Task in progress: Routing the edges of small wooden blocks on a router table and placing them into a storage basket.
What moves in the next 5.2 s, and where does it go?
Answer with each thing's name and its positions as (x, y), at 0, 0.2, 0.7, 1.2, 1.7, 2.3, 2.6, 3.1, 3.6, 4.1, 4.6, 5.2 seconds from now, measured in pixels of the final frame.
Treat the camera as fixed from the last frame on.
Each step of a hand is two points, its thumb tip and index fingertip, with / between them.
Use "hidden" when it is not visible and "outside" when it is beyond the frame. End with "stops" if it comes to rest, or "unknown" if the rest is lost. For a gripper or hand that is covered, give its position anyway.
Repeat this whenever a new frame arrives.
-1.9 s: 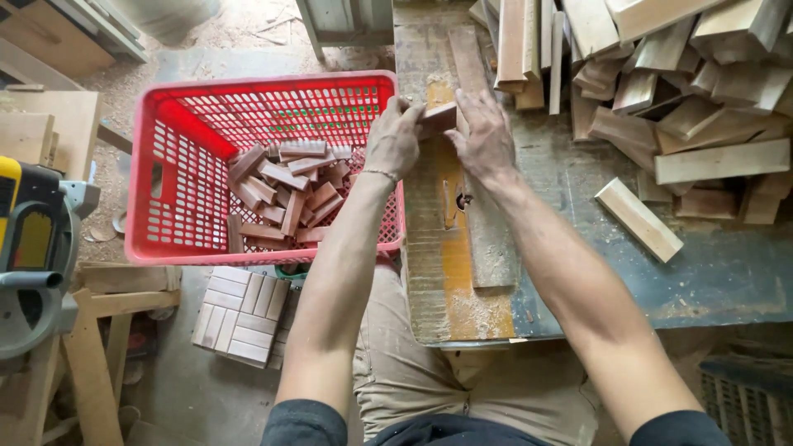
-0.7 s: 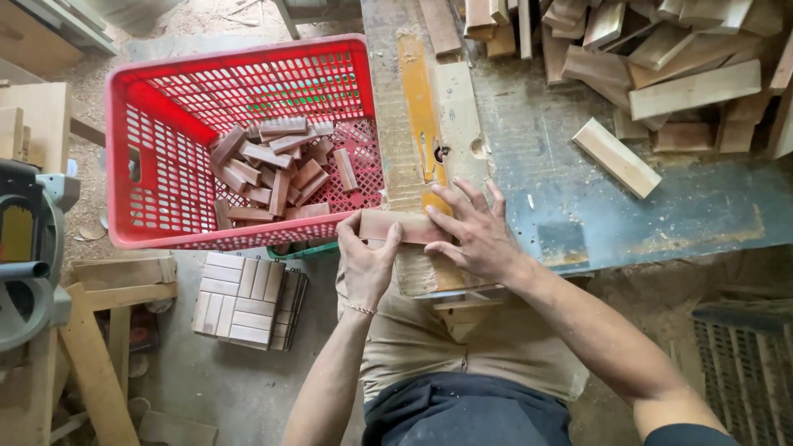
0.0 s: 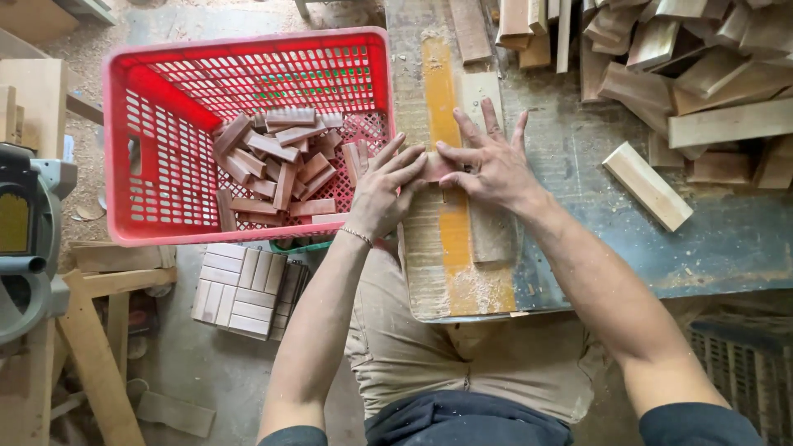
reddish wooden block: (424, 166) (423, 141) (422, 142) (300, 95) (270, 128) stops
pale wooden block: (647, 186) (647, 186) (647, 186) (647, 186) (645, 180) (523, 236) (414, 248) (433, 238) (430, 184) (424, 135) (425, 80) (419, 241)
left hand: (426, 183)/(426, 158) (422, 155)/(426, 130) (384, 143)/(395, 134) (259, 137)/(274, 134) (481, 186)/(479, 163) (501, 257)/(508, 219) (397, 271)/(392, 235) (431, 263)/(426, 230) (428, 197)/(424, 168) (423, 150)/(422, 116) (407, 91)/(415, 61) (402, 230)/(384, 219)
right hand: (436, 182)/(435, 151) (439, 152)/(433, 126) (461, 144)/(454, 119) (484, 137)/(483, 127) (631, 204)/(680, 170) (537, 259)/(552, 219) (441, 264)/(441, 224) (441, 261)/(444, 218) (435, 200)/(437, 168) (436, 146)/(433, 121) (448, 90)/(460, 35) (439, 263)/(442, 222)

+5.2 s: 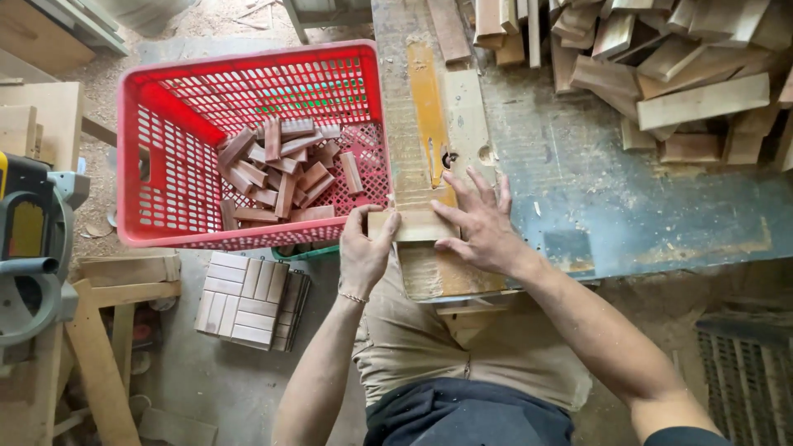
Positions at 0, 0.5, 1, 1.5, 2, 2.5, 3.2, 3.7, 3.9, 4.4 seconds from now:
pale wooden block: (413, 225) (425, 206) (420, 159) (412, 94) (416, 116) (400, 142) (347, 178) stops
brown wooden block: (449, 27) (449, 27) (449, 27) (449, 27) (449, 27) (449, 27) (446, 15) (419, 172) (421, 218) (425, 209)
left hand: (395, 214)/(378, 205) (419, 224)/(427, 198) (418, 178)/(420, 153) (407, 110)/(411, 90) (394, 106)/(400, 123) (367, 155)/(371, 135) (355, 159)/(349, 148) (416, 206)/(386, 149) (416, 237)/(410, 206) (427, 225)/(420, 199)
right hand: (432, 246)/(434, 208) (433, 219)/(428, 189) (427, 171)/(423, 142) (416, 101)/(415, 79) (444, 116)/(436, 81) (439, 112)/(440, 85) (429, 46)/(457, 30) (433, 188)/(429, 147) (436, 233)/(431, 194) (435, 228)/(430, 192)

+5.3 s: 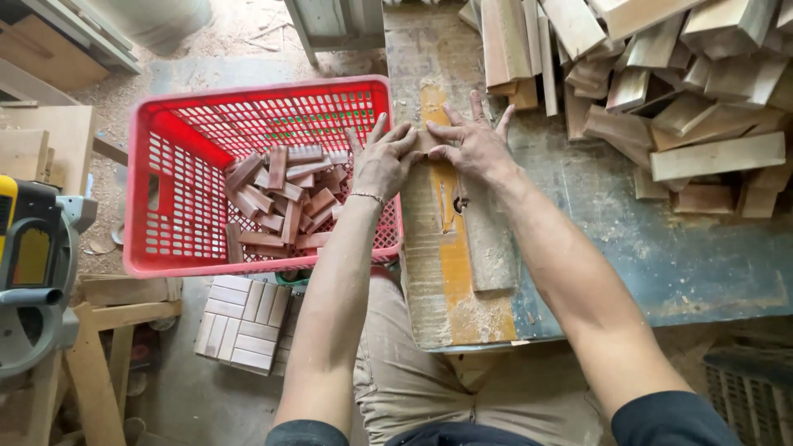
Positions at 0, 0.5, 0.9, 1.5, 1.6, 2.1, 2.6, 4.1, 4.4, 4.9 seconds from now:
brown wooden block: (421, 140) (412, 119) (415, 243) (430, 241) (430, 227) (423, 166) (422, 151) (348, 235) stops
light tan wooden block: (548, 66) (548, 66) (548, 66) (548, 66) (548, 66) (548, 66) (548, 66) (444, 253) (431, 266) (434, 259)
left hand: (424, 155)/(419, 130) (413, 135)/(408, 118) (401, 239)/(380, 218) (427, 262)/(430, 239) (425, 247)/(428, 224) (415, 182)/(423, 161) (395, 140)/(402, 167) (441, 281)/(434, 220) (429, 272)/(424, 248) (438, 276)/(432, 240)
right hand: (430, 152)/(425, 127) (441, 147)/(456, 109) (434, 275)/(434, 230) (442, 261)/(438, 224) (439, 246)/(433, 211) (433, 176)/(428, 150) (451, 146)/(442, 113) (475, 241)/(462, 228) (445, 276)/(437, 249) (436, 281)/(440, 245)

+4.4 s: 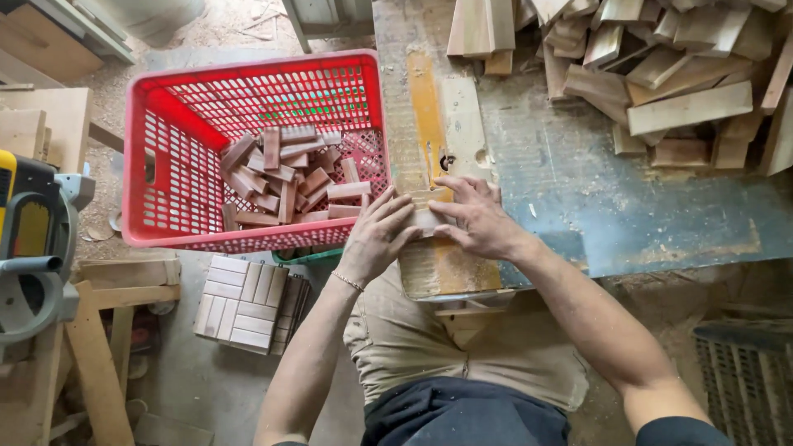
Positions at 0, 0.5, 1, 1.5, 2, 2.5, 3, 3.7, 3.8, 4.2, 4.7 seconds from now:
light tan wooden block: (421, 221) (423, 215) (418, 174) (418, 146) (412, 92) (412, 170) (420, 220) (419, 166) (418, 155) (415, 104) (423, 130)
left hand: (420, 229)/(415, 206) (428, 232)/(422, 197) (415, 187)/(413, 160) (413, 159)/(411, 131) (411, 103)/(406, 77) (403, 160)/(373, 138) (416, 227)/(407, 188) (416, 176)/(415, 151) (416, 165)/(416, 139) (408, 113)/(403, 93) (345, 94)/(394, 119)
right hand: (435, 232)/(427, 206) (426, 234)/(429, 202) (424, 184)/(422, 155) (420, 156)/(418, 129) (417, 100)/(419, 74) (422, 206)/(437, 150) (429, 235)/(425, 197) (422, 169)/(420, 141) (420, 160)/(420, 132) (416, 108)/(420, 81) (461, 111)/(455, 81)

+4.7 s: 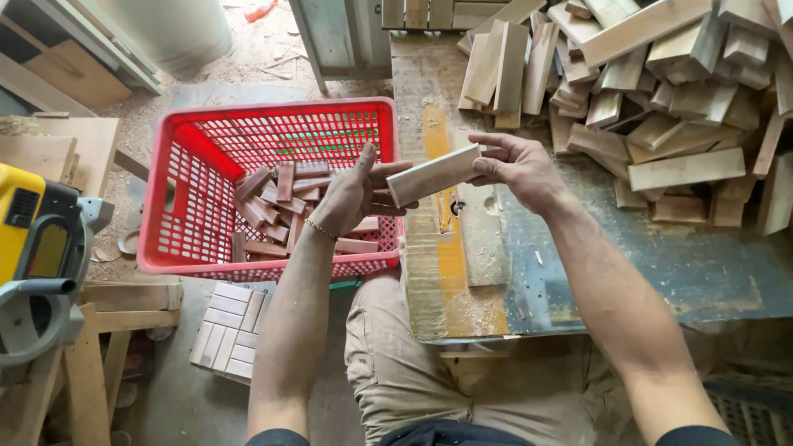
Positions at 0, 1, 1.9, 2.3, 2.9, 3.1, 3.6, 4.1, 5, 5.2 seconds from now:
light tan wooden block: (435, 175) (295, 183) stops
grey-brown wooden block: (512, 68) (505, 69) (433, 264) (432, 242) (428, 182) (427, 151) (428, 130) (424, 257) (431, 193) (431, 169)
left hand: (369, 144)/(411, 167) (394, 187)/(385, 172) (423, 281)/(423, 255) (431, 260)/(427, 236) (428, 200)/(425, 175) (426, 165)/(424, 144) (427, 149)/(422, 134) (416, 254)/(397, 235) (429, 214)/(429, 191) (429, 190)/(430, 167)
right hand: (474, 164)/(470, 137) (492, 109)/(513, 95) (436, 285)/(439, 243) (438, 260)/(435, 227) (433, 199)/(433, 170) (429, 166)/(430, 145) (438, 158)/(454, 116) (437, 275)/(437, 237) (438, 211)/(436, 182) (435, 188)/(434, 160)

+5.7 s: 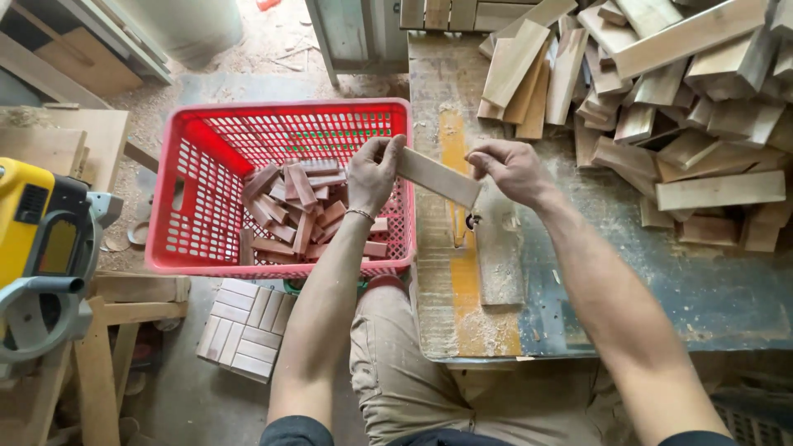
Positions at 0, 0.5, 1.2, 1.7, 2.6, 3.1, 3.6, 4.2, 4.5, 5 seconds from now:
grey-brown wooden block: (437, 177) (441, 257) (412, 278) (295, 204) (300, 220) stops
yellowish wooden block: (515, 62) (515, 62) (515, 62) (515, 62) (530, 73) (452, 292) (447, 291) (455, 237) (451, 209) (446, 145)
left hand: (402, 139)/(401, 148) (438, 236)/(433, 196) (369, 300)/(366, 270) (296, 241)/(283, 236) (410, 236)/(405, 217) (440, 309)/(435, 273) (434, 308)/(431, 275) (442, 260)/(442, 227) (441, 231)/(442, 198) (435, 158)/(436, 135)
right hand: (471, 158)/(467, 162) (489, 224)/(488, 212) (430, 301)/(427, 268) (426, 243)/(424, 223) (511, 113)/(517, 101) (456, 300)/(449, 263) (443, 311)/(444, 270) (449, 254)/(456, 227) (446, 227)/(453, 199) (449, 156)/(451, 136)

